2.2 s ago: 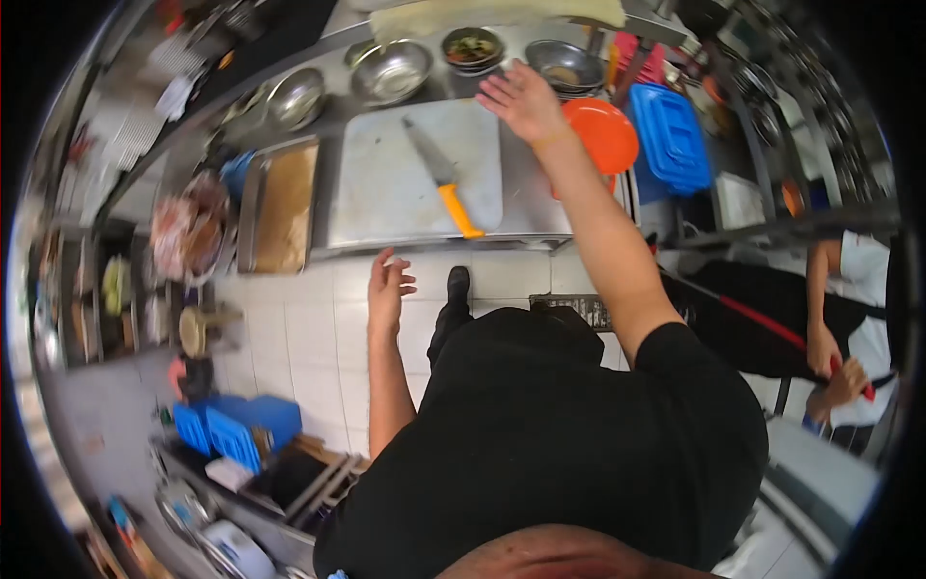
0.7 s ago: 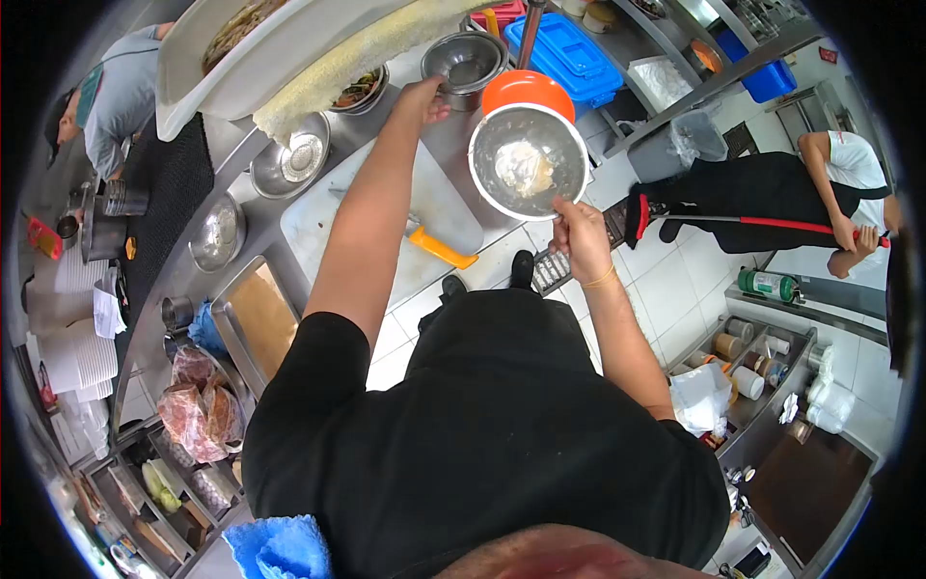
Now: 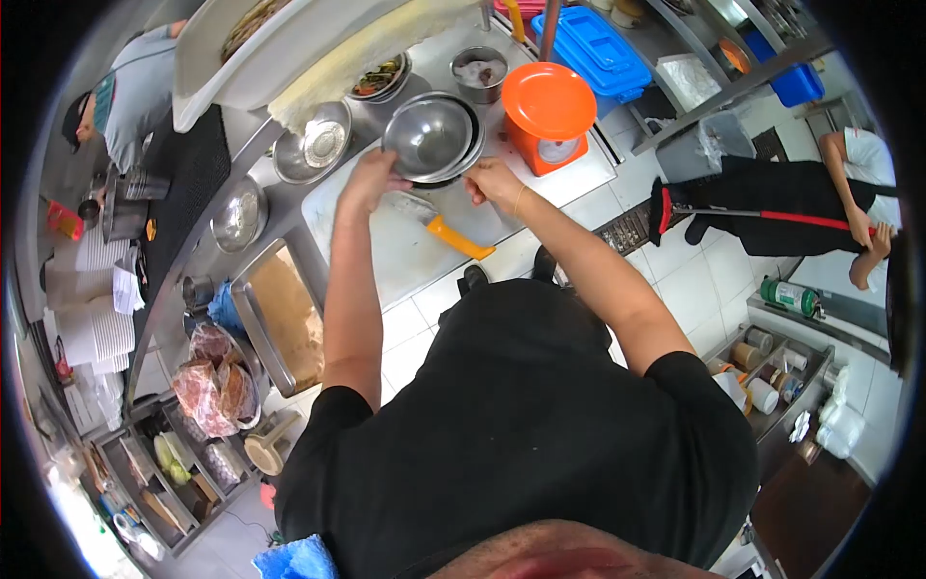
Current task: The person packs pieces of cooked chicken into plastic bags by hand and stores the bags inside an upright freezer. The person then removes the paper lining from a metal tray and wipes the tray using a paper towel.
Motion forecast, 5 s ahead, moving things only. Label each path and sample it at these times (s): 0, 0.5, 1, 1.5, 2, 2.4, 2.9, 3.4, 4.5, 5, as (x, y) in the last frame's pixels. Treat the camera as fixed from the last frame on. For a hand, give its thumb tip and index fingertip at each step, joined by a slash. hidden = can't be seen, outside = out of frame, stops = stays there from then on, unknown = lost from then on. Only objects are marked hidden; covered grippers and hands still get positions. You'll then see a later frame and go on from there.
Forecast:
large steel mixing bowl: (446, 140) (411, 152) (371, 171) (501, 229) (613, 271) (671, 327) (695, 243) (696, 177) (724, 135) (719, 134)
smaller steel mixing bowl: (427, 138) (410, 158) (360, 178) (484, 236) (598, 271) (659, 332) hidden hidden (712, 138) (706, 139)
small cylindrical steel pot: (479, 74) (479, 74) (439, 93) (569, 201) (683, 343) (685, 360) (714, 249) (726, 169) (774, 128) (765, 129)
left hand: (393, 150)/(401, 154) (383, 171)/(381, 183) (338, 206)/(349, 204) (448, 230)/(452, 226) (570, 276)/(569, 271) (647, 327)/(647, 322) (673, 231)/(673, 234) (674, 177)/(675, 177) (709, 140)/(705, 140) (703, 144)/(701, 145)
right hand: (461, 169)/(465, 180) (473, 96)/(475, 102) (453, 98)/(459, 98) (527, 236)/(535, 234) (688, 360)/(693, 370) (695, 366)/(703, 367) (711, 286)/(717, 278) (725, 194)/(722, 185) (783, 139)/(776, 139) (769, 142)/(764, 136)

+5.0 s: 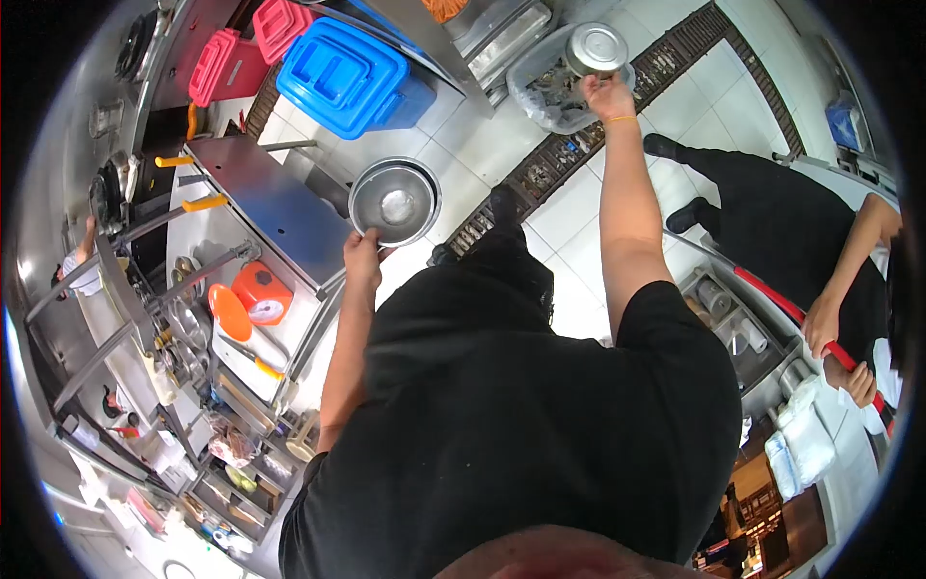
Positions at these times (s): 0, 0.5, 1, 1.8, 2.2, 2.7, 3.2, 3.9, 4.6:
large steel mixing bowl: (396, 197) (406, 200) (406, 226) (543, 149) (705, 87) (763, 67) (796, 38) hidden hidden
smaller steel mixing bowl: (394, 204) (401, 210) (403, 231) (536, 154) (699, 88) (761, 67) (794, 35) hidden hidden
small cylindrical steel pot: (596, 52) (595, 46) (647, 29) (668, 65) (773, 92) (779, 70) (808, 43) hidden hidden
left hand: (377, 230)/(378, 229) (385, 234)/(387, 230) (386, 257)/(390, 252) (508, 167)/(511, 163) (685, 86)/(688, 86) (751, 58)/(752, 60) (785, 19)/(786, 23) unknown
right hand: (612, 71)/(597, 66) (622, 63)/(604, 61) (665, 50)/(644, 46) (678, 82)/(676, 89) (770, 133)/(767, 122) (790, 130)/(786, 129) (783, 136)/(784, 149) (837, 97)/(836, 109) unknown

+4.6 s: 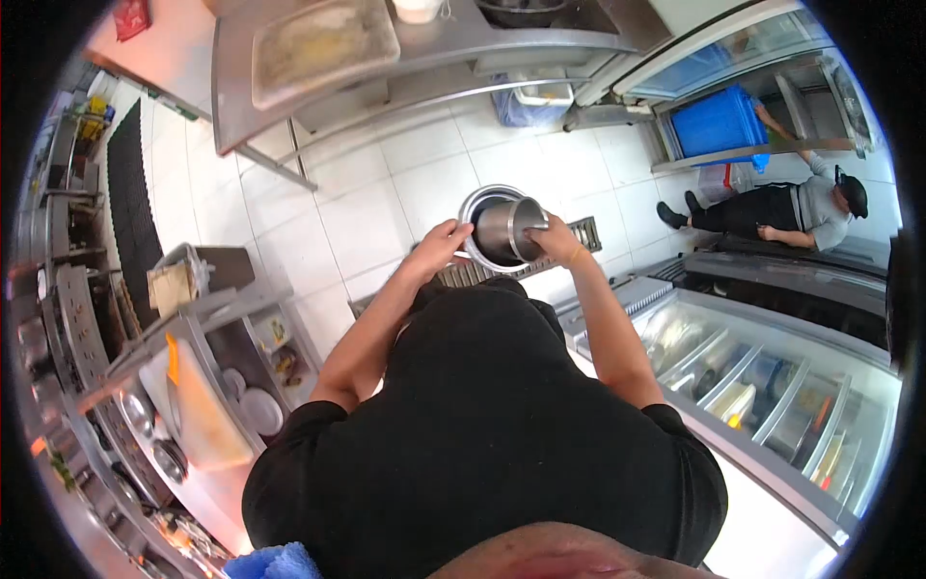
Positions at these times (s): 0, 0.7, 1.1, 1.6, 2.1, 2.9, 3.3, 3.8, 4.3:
large steel mixing bowl: (496, 229) outside outside outside hidden hidden hidden hidden hidden
small cylindrical steel pot: (511, 232) outside outside outside hidden hidden hidden hidden hidden
left hand: (469, 226)/(470, 238) (339, 246)/(341, 259) (441, 246)/(442, 255) (467, 332)/(468, 332) (535, 412)/(535, 409) (464, 489)/(465, 480) (486, 416)/(482, 402) (479, 357)/(474, 335) (457, 422)/(461, 396)
right hand: (529, 233)/(528, 218) outside outside/(545, 2) (529, 118)/(533, 124) (501, 176)/(507, 174) (347, 504)/(343, 492) (420, 537)/(414, 527) (441, 526)/(439, 522) (420, 520)/(419, 516)

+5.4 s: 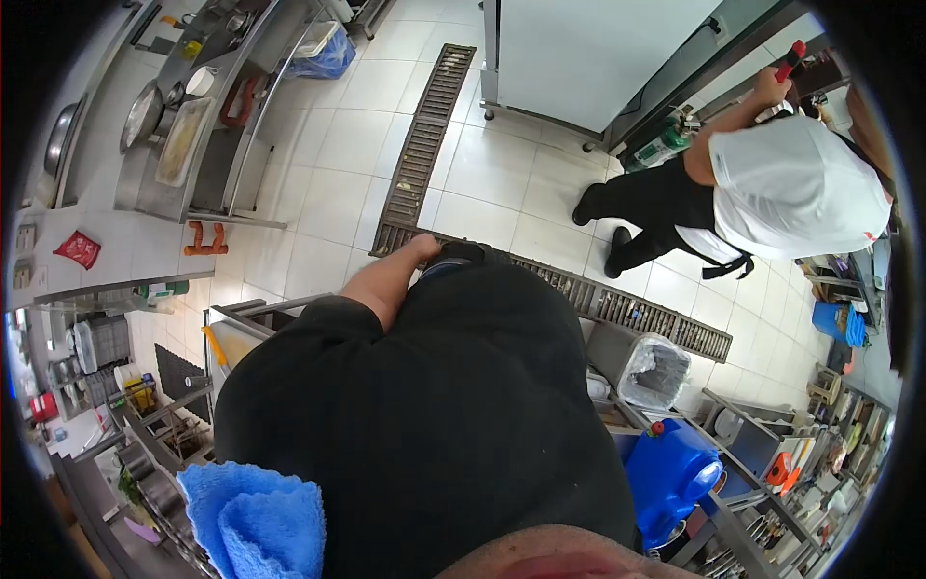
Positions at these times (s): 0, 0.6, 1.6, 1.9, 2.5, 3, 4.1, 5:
left hand: (438, 251)/(431, 253) (376, 130)/(348, 112) (452, 236)/(445, 238) (464, 233)/(459, 234) (463, 241)/(456, 243) (473, 239)/(461, 247) (482, 239)/(468, 244) (585, 218)/(575, 222)
right hand: (578, 333)/(575, 335) (577, 341)/(573, 342) (571, 345)/(566, 346) (569, 340)/(564, 342) (572, 345)/(569, 347) (574, 340)/(571, 341) (571, 347)/(567, 348) (616, 344)/(608, 349)

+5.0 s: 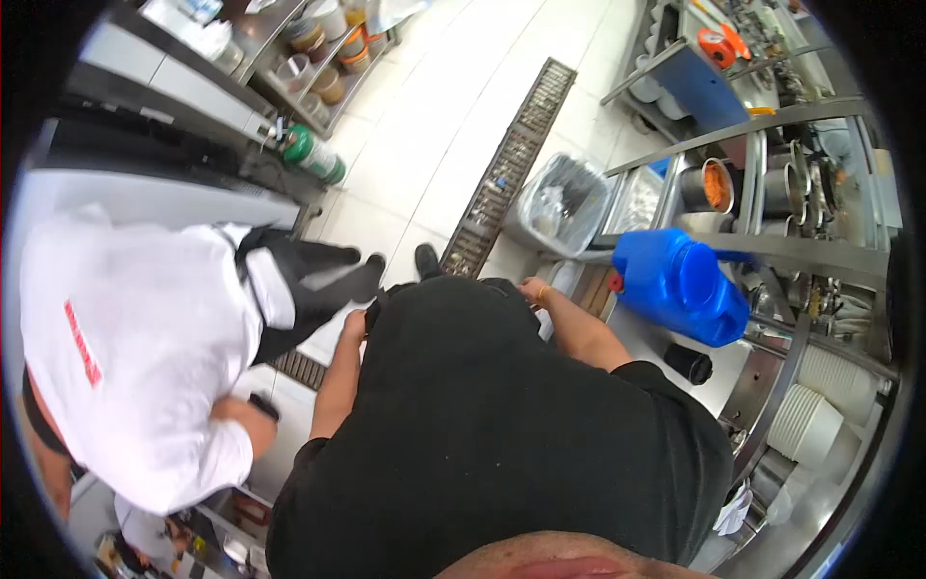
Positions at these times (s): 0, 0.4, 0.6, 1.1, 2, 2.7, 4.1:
left hand: (372, 308)/(376, 315) (373, 212)/(372, 220) (384, 193)/(379, 200) (428, 61)/(422, 72) outside outside outside
right hand: (512, 285)/(517, 287) (521, 199)/(522, 207) (530, 196)/(532, 205) (560, 53)/(561, 62) (575, 29)/(572, 34) (624, 23)/(619, 25) outside

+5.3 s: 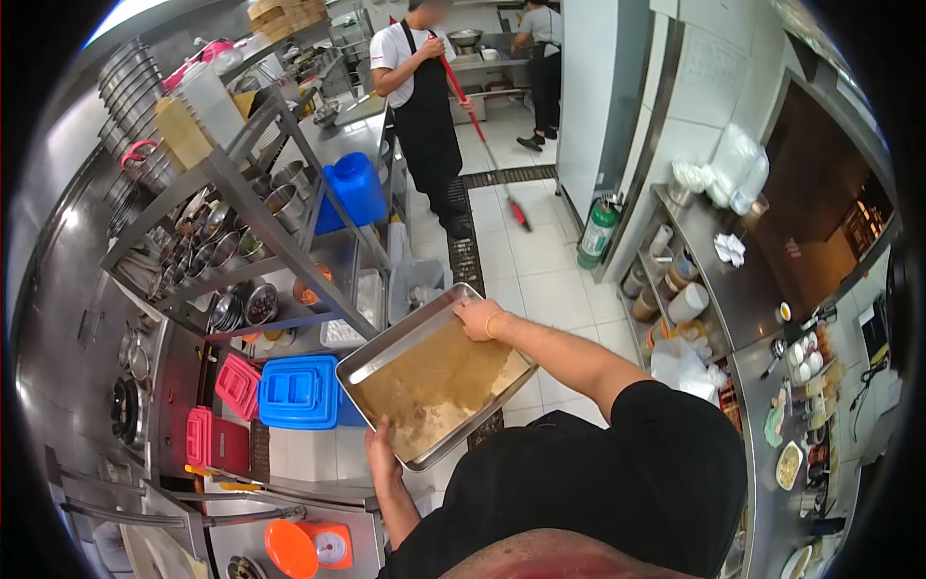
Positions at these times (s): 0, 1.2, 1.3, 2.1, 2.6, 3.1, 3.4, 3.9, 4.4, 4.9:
rectangular metal tray: (435, 376) (409, 284) (403, 287) (402, 302) (397, 308) (395, 333) (400, 340) (401, 354) stops
brown paper tray lining: (438, 386) (413, 295) (408, 297) (402, 328) (398, 332) (400, 341) (403, 333) (412, 302) (421, 220) (519, 98)
left hand: (387, 417)/(386, 408) (389, 301)/(383, 307) (385, 306)/(379, 311) (375, 324)/(373, 327) (374, 334)/(374, 337) (382, 355)/(380, 366) (379, 365)/(376, 380) (386, 379)/(392, 389) (388, 380)/(391, 398) (385, 382)/(388, 390)
right hand: (468, 325)/(458, 310) (435, 245)/(432, 243) (431, 247)/(421, 243) (426, 293)/(424, 284) (427, 296)/(423, 291) (415, 294)/(411, 290) (415, 292)/(402, 295) (422, 270)/(410, 270) (450, 208)/(443, 199) (543, 112)/(548, 104)

